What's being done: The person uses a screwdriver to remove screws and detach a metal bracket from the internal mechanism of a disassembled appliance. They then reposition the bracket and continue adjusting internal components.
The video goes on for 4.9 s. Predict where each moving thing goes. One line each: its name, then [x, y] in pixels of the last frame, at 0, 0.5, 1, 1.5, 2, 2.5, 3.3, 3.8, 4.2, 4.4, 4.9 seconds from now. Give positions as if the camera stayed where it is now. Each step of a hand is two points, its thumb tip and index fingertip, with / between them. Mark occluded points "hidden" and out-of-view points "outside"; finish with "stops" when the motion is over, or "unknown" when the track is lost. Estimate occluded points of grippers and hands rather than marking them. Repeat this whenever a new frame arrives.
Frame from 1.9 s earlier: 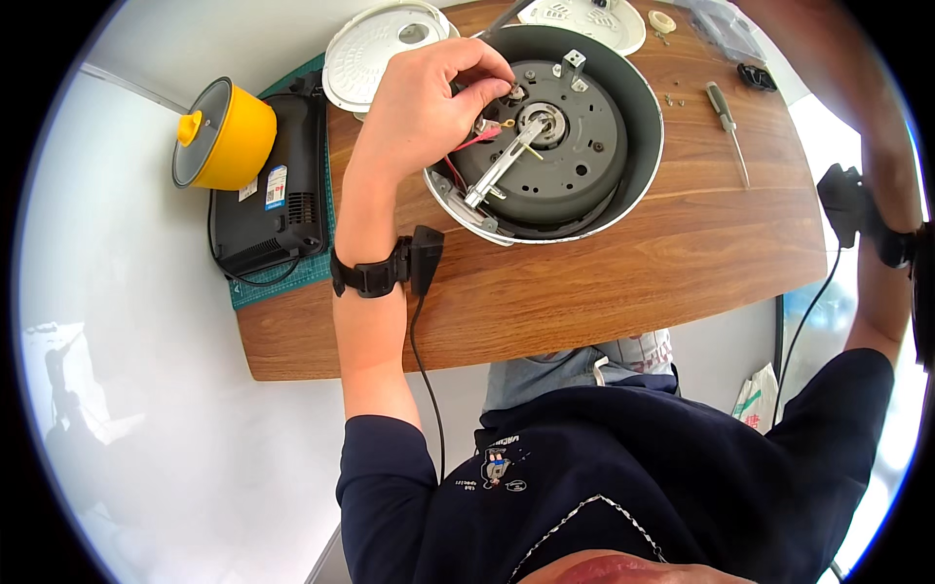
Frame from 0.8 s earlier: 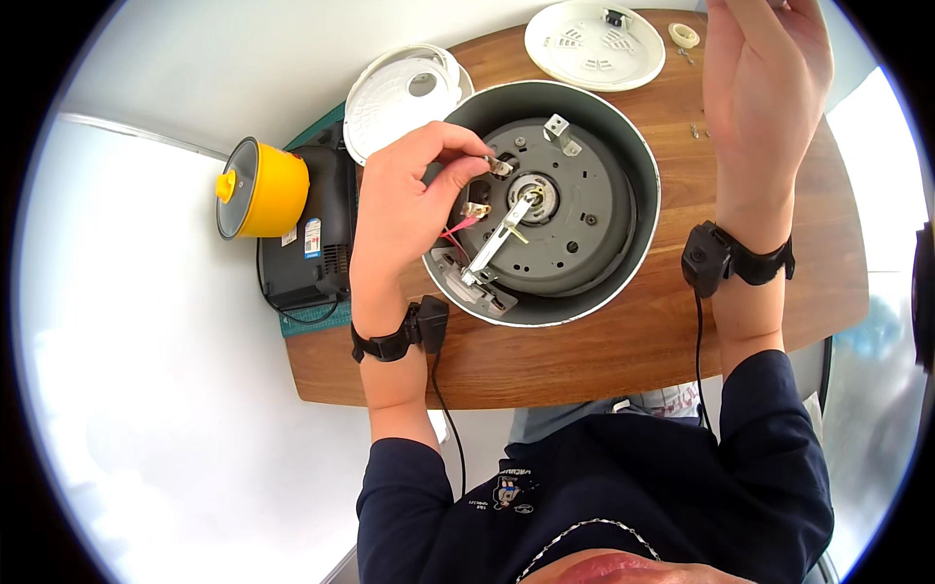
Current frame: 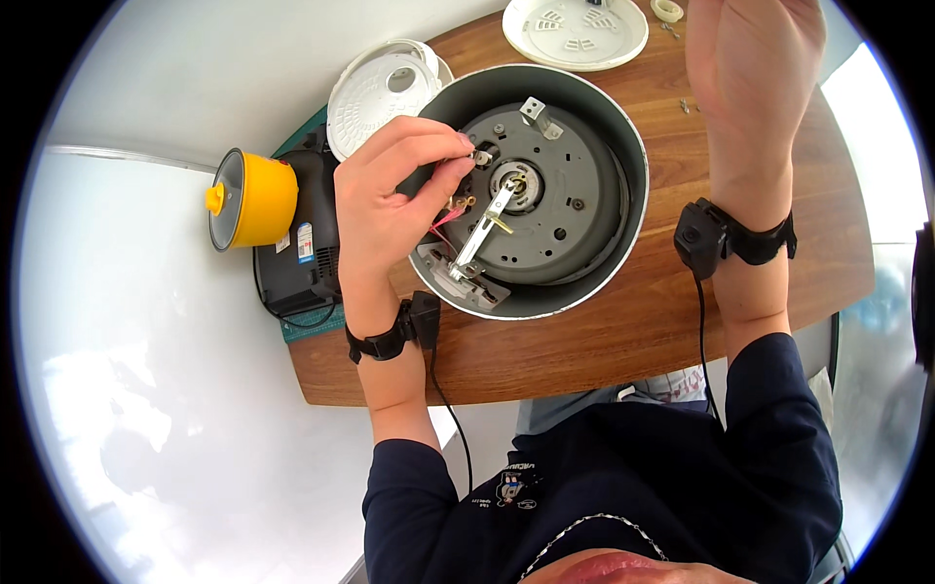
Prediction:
small terminal screw: [475, 153] [458, 152] [470, 155] [469, 153] [477, 152] [471, 155] [458, 155] [452, 147] [450, 145] [453, 146] [399, 152]
left hand: [463, 161]/[464, 149] [450, 162]/[445, 148] [458, 156]/[457, 145] [460, 151]/[456, 141] [461, 158]/[465, 148] [457, 165]/[456, 154] [442, 162]/[443, 148] [441, 156]/[437, 138] [437, 152]/[435, 136] [440, 151]/[437, 134] [390, 158]/[383, 144]

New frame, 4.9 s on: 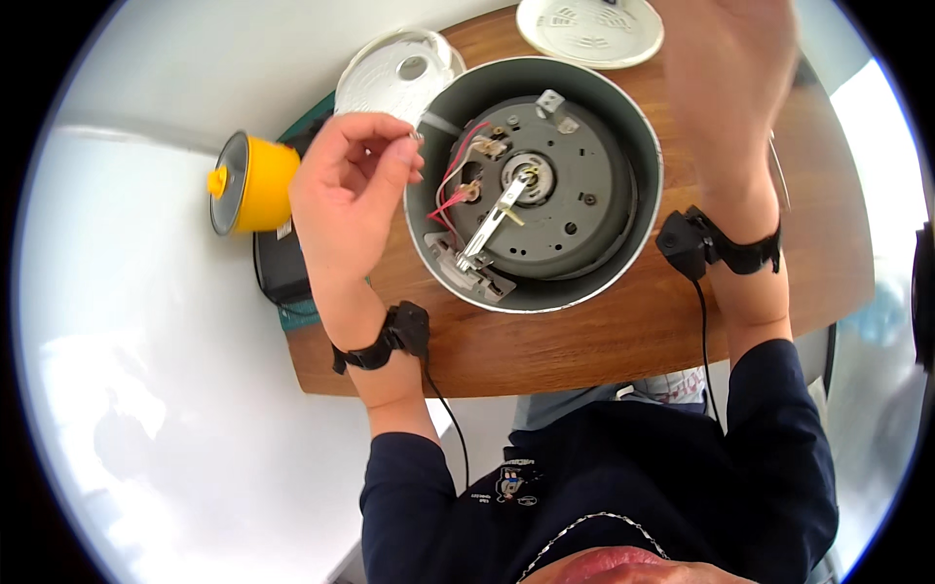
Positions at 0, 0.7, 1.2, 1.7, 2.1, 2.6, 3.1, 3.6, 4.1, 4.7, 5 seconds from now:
stars-and-stripes screwdriver: outside outside outside outside outside outside outside outside [611, 31] [572, 115] [593, 101]
small terminal screw: [416, 136] [432, 189] [437, 208] [439, 205] [439, 206] hidden hidden hidden hidden hidden hidden
left hand: [406, 141]/[400, 127] [411, 192]/[410, 188] [426, 203]/[422, 197] [437, 209]/[434, 198] [412, 205]/[410, 193] [480, 251]/[476, 169] [457, 193]/[463, 148] [443, 186]/[469, 132] [443, 193]/[482, 143] [465, 170]/[473, 145] [480, 169]/[474, 151]

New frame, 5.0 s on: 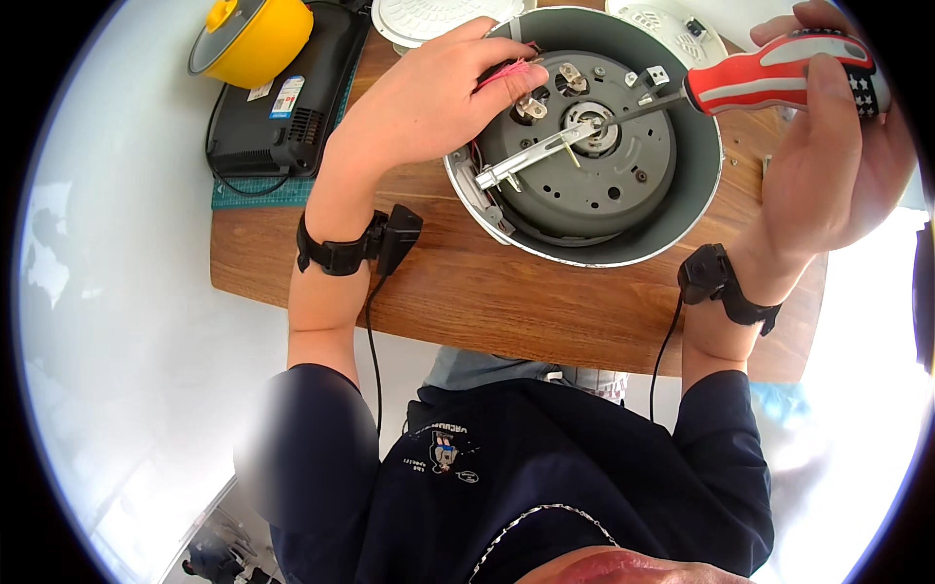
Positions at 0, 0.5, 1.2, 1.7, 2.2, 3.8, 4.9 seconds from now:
stars-and-stripes screwdriver: [735, 83] [736, 52] [717, 78] [672, 88] [720, 69] [697, 32] [652, 0]
red and white wire bundle: [505, 70] [511, 63] [509, 60] hidden hidden [503, 64] [529, 66]
left hand: [538, 77]/[524, 61] [530, 64]/[531, 51] [537, 61]/[532, 51] [507, 67]/[524, 55] [519, 63]/[532, 49] [537, 63]/[538, 53] [493, 73]/[541, 51]

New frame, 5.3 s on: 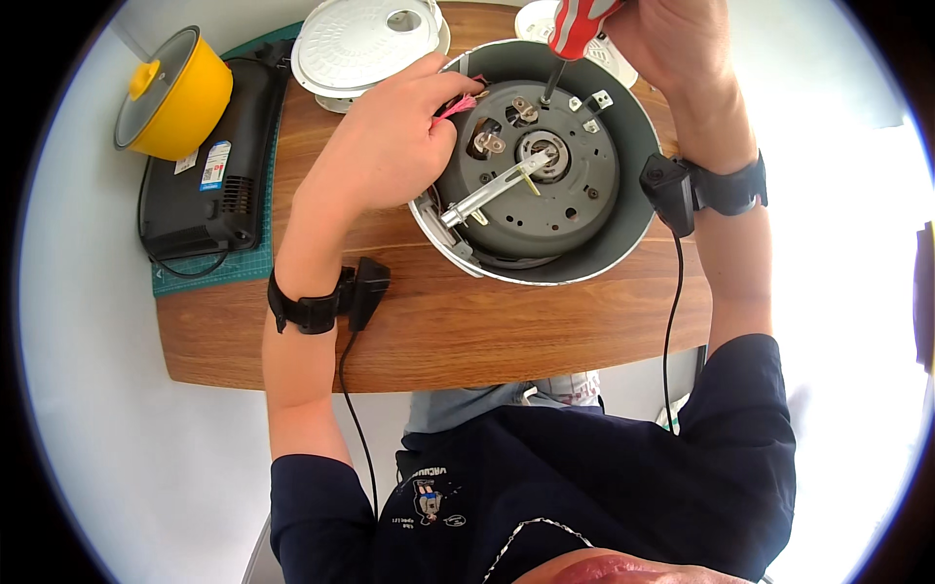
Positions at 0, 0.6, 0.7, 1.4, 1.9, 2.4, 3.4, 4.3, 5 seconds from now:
stars-and-stripes screwdriver: [574, 29] [580, 26] [580, 24] [584, 23] [587, 26] [590, 31] [595, 30] [605, 26] [627, 23]
left hand: [437, 115]/[470, 93] [443, 112]/[471, 94] [444, 110]/[472, 94] [436, 117]/[471, 90] [433, 116]/[472, 92] [437, 115]/[476, 91] [461, 106]/[476, 91] [537, 82]/[520, 67] [514, 71]/[510, 67]

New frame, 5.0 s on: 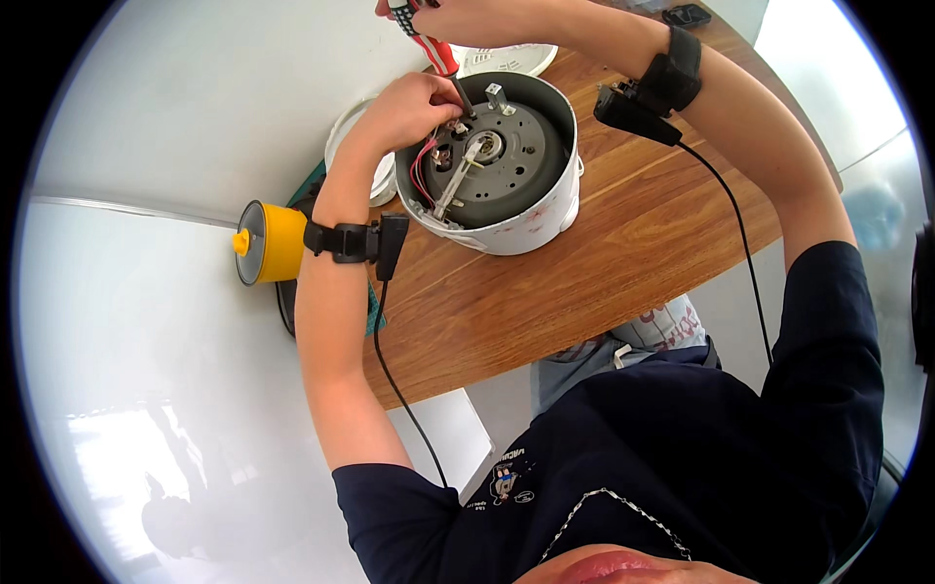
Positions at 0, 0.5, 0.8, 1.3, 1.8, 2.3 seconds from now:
stars-and-stripes screwdriver: [437, 53] [435, 57] [442, 49] [434, 54] [429, 49] [444, 1]
small base plate screw: [473, 117] [475, 113] [473, 109] [468, 115] [468, 112] [460, 96]
left hand: [459, 112]/[461, 110] [456, 112]/[466, 106] [460, 110]/[472, 103] [456, 111]/[468, 101] [458, 111]/[462, 104] [454, 96]/[455, 91]
right hand: [406, 28]/[380, 4] [411, 24]/[391, 6] [422, 28]/[399, 14] [426, 29]/[400, 18] [441, 27]/[410, 16] outside

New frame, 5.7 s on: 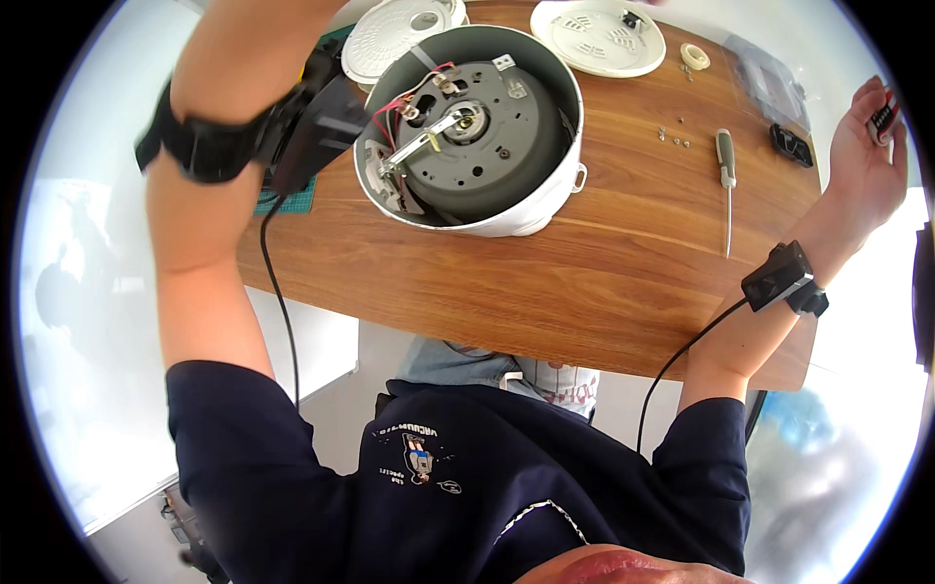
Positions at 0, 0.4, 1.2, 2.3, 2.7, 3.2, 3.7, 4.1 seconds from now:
stars-and-stripes screwdriver: hidden hidden [536, 133] [490, 152] [501, 146] [491, 147] stops
rice cooker body: [470, 130] [470, 130] [461, 141] [457, 144] [481, 146] [462, 137] stops
left hand: outside/[627, 7] [344, 70]/[354, 43] [367, 152]/[384, 102] [373, 176]/[356, 110] [386, 172]/[352, 119] [378, 210]/[352, 108] [362, 208]/[354, 107] [355, 232]/[356, 109]

